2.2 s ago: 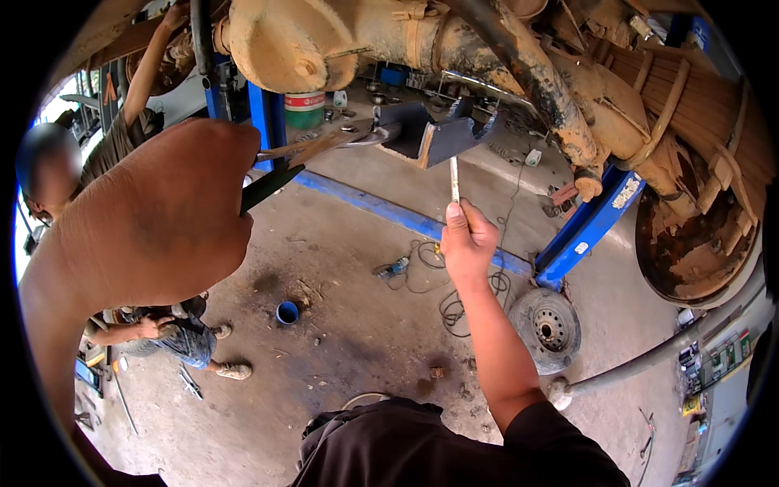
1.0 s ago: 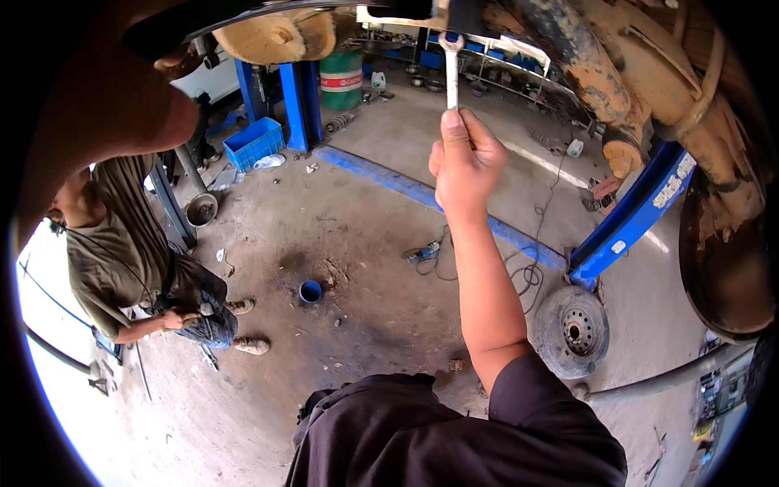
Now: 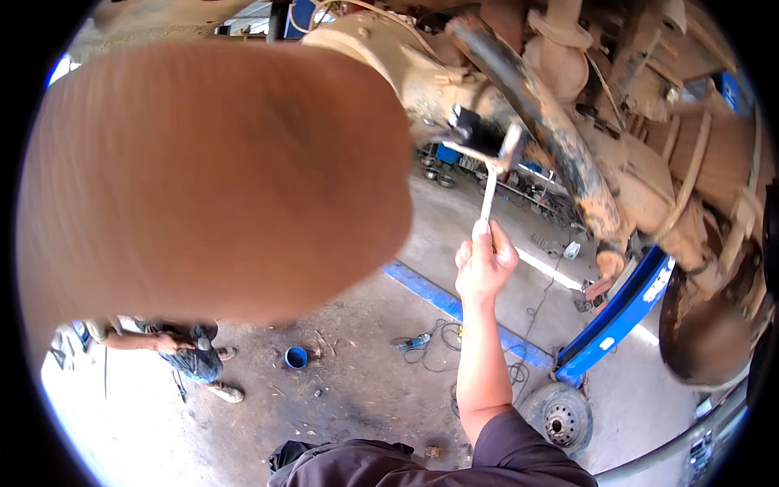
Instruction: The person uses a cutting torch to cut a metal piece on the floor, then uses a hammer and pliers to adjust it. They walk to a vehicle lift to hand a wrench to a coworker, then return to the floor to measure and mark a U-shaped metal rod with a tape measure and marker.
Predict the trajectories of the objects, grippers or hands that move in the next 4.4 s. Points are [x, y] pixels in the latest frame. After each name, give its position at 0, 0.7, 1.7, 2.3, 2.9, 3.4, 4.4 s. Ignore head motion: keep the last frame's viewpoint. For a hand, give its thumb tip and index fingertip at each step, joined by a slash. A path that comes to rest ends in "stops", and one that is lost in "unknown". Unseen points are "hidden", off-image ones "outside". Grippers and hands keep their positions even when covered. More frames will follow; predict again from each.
notched steel bracket: [487, 139] [465, 98] hidden [378, 168] [437, 151] [513, 133] [501, 133]
green-handled pliers: [428, 134] [341, 108] [340, 89] [402, 218] [449, 150] [560, 138] [520, 76]
silver open-end wrench: [488, 198] [464, 172] [470, 167] [431, 178] [379, 193] [432, 203] [422, 232]
left hand: [291, 191]/[276, 159] [305, 214]/[265, 135] [292, 168]/[297, 151] [422, 239]/[409, 198] [441, 222]/[437, 215] [532, 214]/[528, 235] [522, 197]/[538, 229]
right hand: [482, 220]/[473, 234] [451, 201]/[442, 212] [460, 195]/[451, 198] [463, 221]/[463, 236] [345, 260]/[318, 252] [370, 289]/[323, 262] [348, 242]/[355, 217]

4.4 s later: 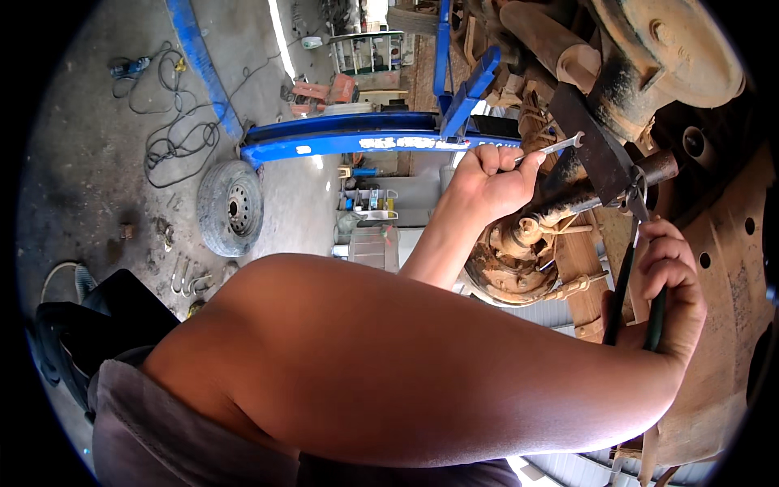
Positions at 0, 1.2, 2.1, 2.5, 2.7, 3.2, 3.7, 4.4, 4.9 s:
notched steel bracket: [593, 144] [595, 155] [610, 176] [475, 113] [112, 200] hidden hidden hidden hidden
green-handled pliers: [638, 243] [604, 209] [578, 180] [343, 176] [66, 301] hidden hidden hidden hidden
silver open-end wrench: [551, 149] [607, 169] [419, 144] [361, 144] [161, 232] [223, 469] [186, 477] outside outside
left hand: [535, 144]/[516, 165] [542, 213]/[541, 196] [539, 195]/[562, 143] [267, 300]/[219, 225] [82, 365]/[70, 361] unknown
right hand: [631, 281]/[638, 266] [617, 251]/[613, 251] [470, 145]/[461, 133] [344, 161]/[333, 174] [171, 263]/[166, 272] [225, 472]/[231, 474] [190, 485]/outside outside unknown

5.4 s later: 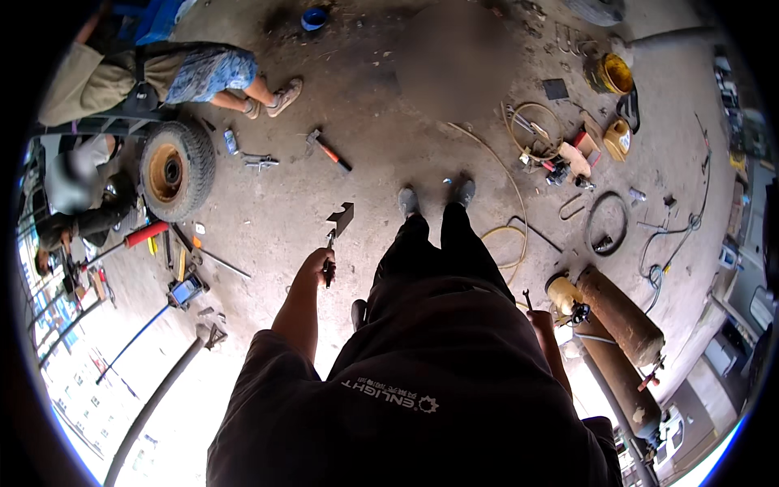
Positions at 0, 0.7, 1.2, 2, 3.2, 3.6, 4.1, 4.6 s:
notched steel bracket: [342, 218] [350, 266] [392, 333] [340, 314] [379, 346] [389, 345] [469, 263] [608, 236]
green-handled pliers: [330, 252] [352, 304] [406, 363] [333, 346] [385, 373] [373, 366] [428, 290] [585, 262]
silver open-end wrench: [528, 302] [524, 234] [515, 175] [508, 328] [549, 332] [553, 316] [581, 304] [594, 327]
left hand: [334, 260]/[331, 262] [365, 304]/[360, 309] [406, 362]/[414, 361] [335, 353]/[336, 353] [386, 371]/[384, 373] [373, 366]/[370, 370] [430, 307]/[425, 306] [590, 273]/[584, 275]
right hand: [527, 311]/[526, 319] [564, 231]/[568, 232] [521, 185]/[527, 190] [506, 335]/[507, 341] [547, 336]/[548, 340] [552, 324]/[552, 325] [580, 312]/[578, 312] [592, 332]/[589, 335]

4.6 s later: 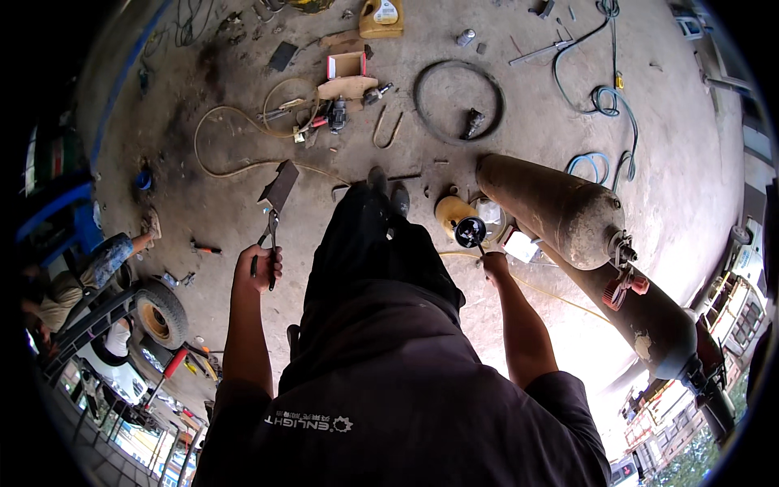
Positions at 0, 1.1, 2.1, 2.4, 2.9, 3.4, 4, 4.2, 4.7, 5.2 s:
notched steel bracket: [279, 186] outside hidden hidden outside stops
green-handled pliers: [269, 239] outside [409, 38] stops
silver open-end wrench: [480, 247] [509, 101] [515, 114] [528, 114] [517, 112] [450, 96] [361, 127] [316, 148] [215, 138] [107, 141]
rusty U-shaped rod: [387, 129] [387, 129] [387, 129] [389, 141] [397, 136] [386, 108] [328, 142] [297, 162] [233, 160] [124, 145]
left hand: [266, 251]/[278, 250] outside [386, 119]/[377, 118] [381, 137]/[376, 137] [387, 133]/[387, 135] [388, 120]/[384, 126] [344, 143]/[335, 138] [303, 170]/[291, 165] [205, 180]/[215, 174] [184, 201]/[191, 201]
right hand: [479, 256]/[479, 261] [514, 107]/[514, 114] [507, 122]/[507, 123] [517, 124]/[517, 126] [512, 120]/[517, 124] [454, 101]/[463, 106] [357, 107]/[367, 114] [312, 128]/[321, 131] [224, 142]/[229, 141] [112, 151]/[121, 142]

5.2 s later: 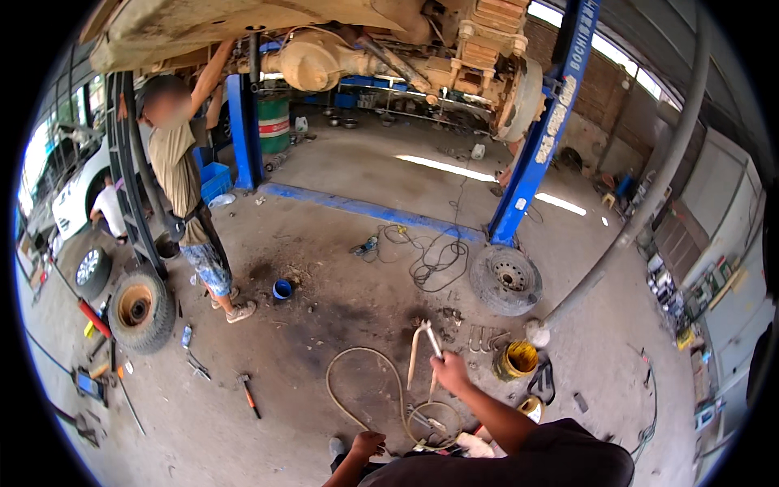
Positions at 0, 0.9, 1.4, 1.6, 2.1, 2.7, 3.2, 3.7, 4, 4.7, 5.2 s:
silver open-end wrench: [433, 341] [494, 109] hidden hidden hidden [444, 276] [455, 337] [464, 390] [468, 417] [462, 423] [524, 338]
rusty U-shaped rod: [420, 353] [496, 99] [482, 86] [472, 83] [468, 80] [450, 109] [447, 102] [456, 97] [461, 94] [462, 106] [467, 85]
left hand: [384, 434]/[385, 438] [364, 368]/[358, 369] [351, 348]/[346, 351] [345, 345]/[340, 349] [353, 335]/[348, 339] [386, 215]/[383, 211] [473, 120]/[471, 112] [475, 111]/[475, 108] [477, 111]/[476, 106] [473, 138]/[472, 121] [474, 116]/[470, 107]
right hand: [431, 357]/[439, 362] [492, 106]/[496, 110] [481, 89]/[483, 91] [475, 88]/[477, 91] [475, 87]/[475, 98] [442, 282]/[441, 289] [461, 463]/[456, 466] [453, 420]/[450, 427] [453, 414]/[454, 420] [448, 424]/[446, 430] [512, 341]/[506, 351]

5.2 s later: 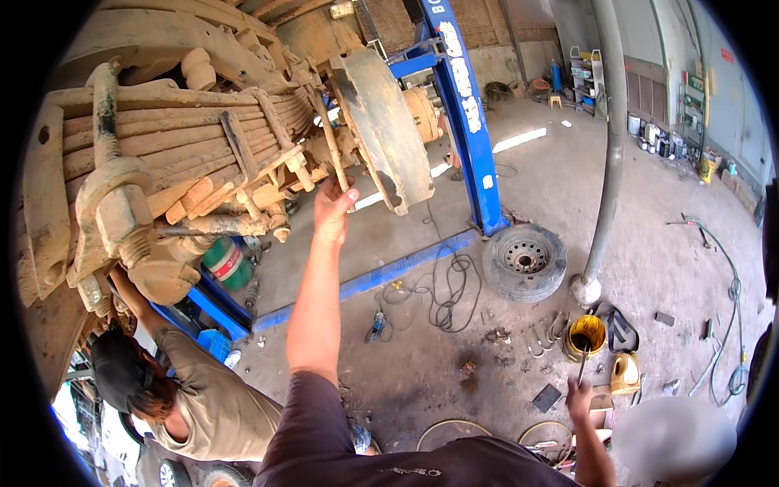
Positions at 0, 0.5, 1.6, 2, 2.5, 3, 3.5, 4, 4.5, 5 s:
silver open-end wrench: [582, 366] hidden hidden [655, 430] hidden hidden hidden hidden hidden hidden
rusty U-shaped rod: [330, 140] [326, 135] [621, 272] [618, 469] outside [644, 389] [640, 380] [663, 364] [702, 350] [703, 322]
left hand: [356, 192]/[347, 175] [356, 181]/[346, 168] [409, 442]/[406, 441] [506, 443]/[513, 425] outside [658, 403]/[650, 402] [656, 372]/[649, 377] [679, 355]/[677, 361] [714, 338]/[713, 342] [714, 314]/[712, 318]
right hand: [571, 378]/[569, 392] [326, 70]/[331, 69] [651, 145]/[631, 134] [639, 456]/[638, 454] unknown

